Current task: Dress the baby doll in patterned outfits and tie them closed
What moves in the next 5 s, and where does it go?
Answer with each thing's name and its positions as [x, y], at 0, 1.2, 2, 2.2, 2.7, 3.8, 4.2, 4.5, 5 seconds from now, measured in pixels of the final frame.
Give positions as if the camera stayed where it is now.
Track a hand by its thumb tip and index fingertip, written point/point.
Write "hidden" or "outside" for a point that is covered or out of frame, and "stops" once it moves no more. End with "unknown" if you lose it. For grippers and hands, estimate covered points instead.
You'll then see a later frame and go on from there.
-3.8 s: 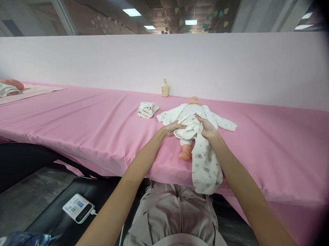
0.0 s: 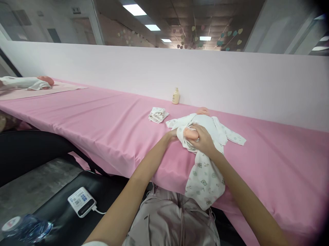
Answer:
white patterned baby pants: [202, 163] [203, 160] [199, 158] [201, 154] [199, 150] [197, 145] stops
right hand: [189, 139]/[189, 129] [209, 131]/[208, 131] [202, 137]/[202, 135] [205, 133]/[206, 130] [205, 134]/[204, 130] [205, 137]/[204, 132] [206, 136]/[203, 132] [205, 139]/[202, 132] [206, 136]/[203, 132]

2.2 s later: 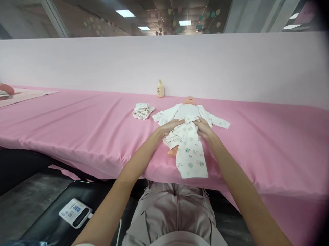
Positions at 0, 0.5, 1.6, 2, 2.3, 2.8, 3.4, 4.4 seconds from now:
white patterned baby pants: [187, 143] [185, 140] [183, 135] stops
left hand: [186, 122]/[187, 124] [185, 129]/[186, 122] [184, 122]/[186, 121] [183, 123]/[186, 121] [183, 123]/[187, 121] [184, 125]/[187, 122] [184, 124]/[188, 122] [181, 130]/[186, 127]

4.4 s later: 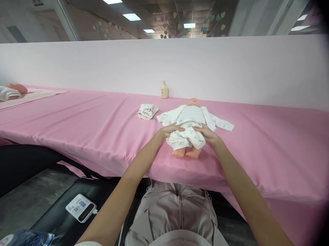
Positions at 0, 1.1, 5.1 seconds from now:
baby doll: [190, 125] [190, 125] [193, 118]
white patterned baby pants: [186, 137] [186, 135] [199, 133]
left hand: [185, 131]/[190, 128] [186, 126]/[188, 120] [200, 133]/[201, 130]
right hand: [192, 129]/[190, 124] [192, 122]/[189, 120] unknown

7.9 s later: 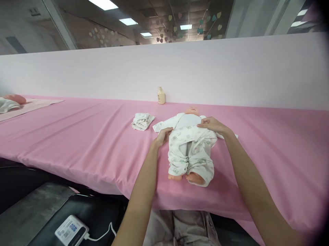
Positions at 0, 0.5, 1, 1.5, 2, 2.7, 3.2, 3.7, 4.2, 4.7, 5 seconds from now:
left hand: [174, 129]/[175, 132] [174, 128]/[173, 131] [180, 125]/[182, 128] [178, 124]/[178, 127] [179, 121]/[177, 123] [170, 119]/[169, 115] [193, 121]/[194, 121] [193, 137]/[194, 127] [191, 137]/[191, 128] [191, 137]/[194, 136] [191, 136]/[191, 134]
right hand: [197, 126]/[204, 128] [199, 128]/[206, 131] [202, 119]/[199, 125] [202, 130]/[201, 132] [203, 127]/[205, 129] [206, 121]/[209, 121] [212, 118]/[214, 113] [191, 120]/[189, 117] [198, 126]/[198, 128] [198, 112]/[196, 114] [197, 111]/[196, 112]

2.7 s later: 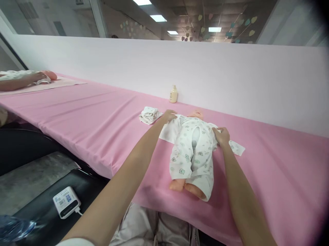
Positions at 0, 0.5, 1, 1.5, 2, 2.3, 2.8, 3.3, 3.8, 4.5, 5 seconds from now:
white patterned baby top: [194, 125] [199, 130] [193, 127] stops
left hand: [177, 118]/[177, 114] [200, 125]/[201, 126] [197, 141]/[199, 132] [194, 141]/[197, 132] [195, 141]/[197, 141] [194, 140]/[195, 138] [195, 142]/[195, 133] [194, 142]/[195, 135] [195, 115]/[194, 117] [194, 117]/[195, 117] [192, 117]/[194, 117]
right hand: [214, 128]/[218, 129] [222, 126]/[225, 122] [198, 124]/[197, 120] [204, 131]/[204, 134] [208, 117]/[205, 119] [207, 116]/[205, 117] [200, 125]/[199, 124] [199, 113]/[198, 115] [200, 118]/[197, 117] [199, 118]/[195, 118] [198, 118]/[195, 120]

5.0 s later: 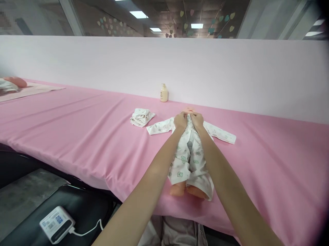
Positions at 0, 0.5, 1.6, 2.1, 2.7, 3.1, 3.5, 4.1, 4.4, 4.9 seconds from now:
left hand: [186, 115]/[187, 114] [185, 115]/[186, 115] [185, 122]/[187, 119] [191, 122]/[192, 122] [192, 121]/[192, 122] [193, 120]/[193, 121] [191, 120]/[192, 122] [192, 120]/[192, 118] [190, 121]/[191, 119] [190, 132]/[193, 131]
right hand: [192, 115]/[189, 118] [190, 114]/[189, 116] [187, 119]/[185, 118] [194, 124]/[194, 120] [195, 123]/[194, 125] [197, 119]/[195, 122] [197, 120]/[194, 123] [193, 122]/[192, 122] [194, 122]/[193, 124] [192, 122]/[195, 125]

